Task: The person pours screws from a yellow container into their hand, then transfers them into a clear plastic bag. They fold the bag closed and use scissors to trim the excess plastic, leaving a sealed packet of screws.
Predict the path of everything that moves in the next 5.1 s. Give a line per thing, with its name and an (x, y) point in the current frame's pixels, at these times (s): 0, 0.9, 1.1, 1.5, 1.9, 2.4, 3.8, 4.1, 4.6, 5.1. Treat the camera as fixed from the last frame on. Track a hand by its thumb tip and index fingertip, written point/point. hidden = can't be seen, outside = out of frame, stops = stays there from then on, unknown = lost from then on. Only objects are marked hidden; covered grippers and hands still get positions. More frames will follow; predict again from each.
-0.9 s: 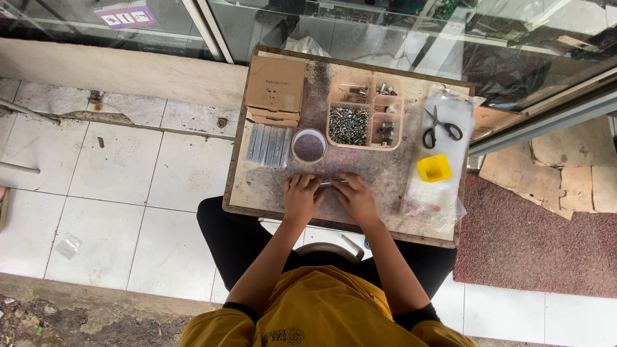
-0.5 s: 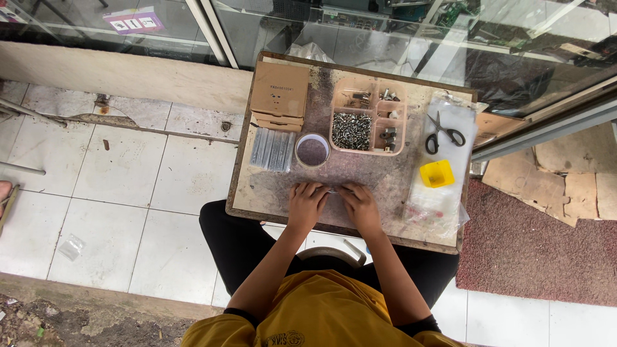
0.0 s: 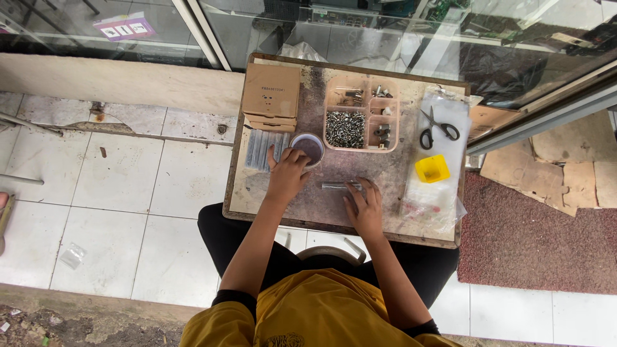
roll of clear tape: (307, 150) (328, 187) (329, 191) (333, 207) (340, 214) (345, 215) (346, 214) (347, 213) (344, 215) (340, 212)
left hand: (312, 169)/(310, 158) (339, 212)/(332, 196) (341, 215)/(330, 195) (339, 219)/(332, 192) (344, 216)/(341, 191) (350, 216)/(347, 182) (353, 212)/(356, 189) (356, 213)/(359, 186) (354, 215)/(357, 188) (354, 212)/(357, 192)
right hand: (346, 196)/(345, 183) (346, 202)/(346, 199) (345, 205)/(346, 204) (343, 216)/(344, 213) (351, 214)/(354, 213) (347, 210)/(353, 208) (357, 197)/(364, 196) (358, 193)/(367, 192) (435, 143)/(452, 130) (435, 144)/(446, 128)

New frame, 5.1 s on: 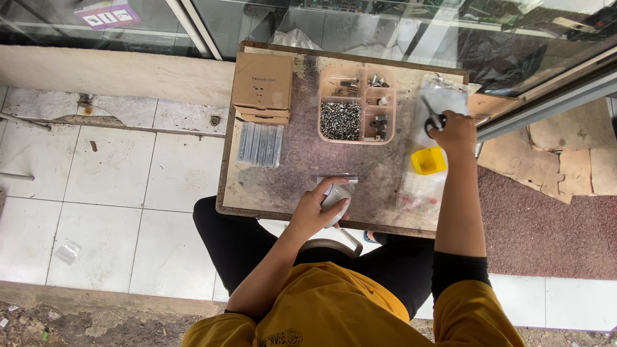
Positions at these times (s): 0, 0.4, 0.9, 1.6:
black-handled scissors: (433, 117) (391, 197) (358, 209) (390, 191)
right hand: (431, 132)/(442, 116) (385, 210)/(381, 171) (359, 221)/(354, 193) (399, 201)/(384, 178)

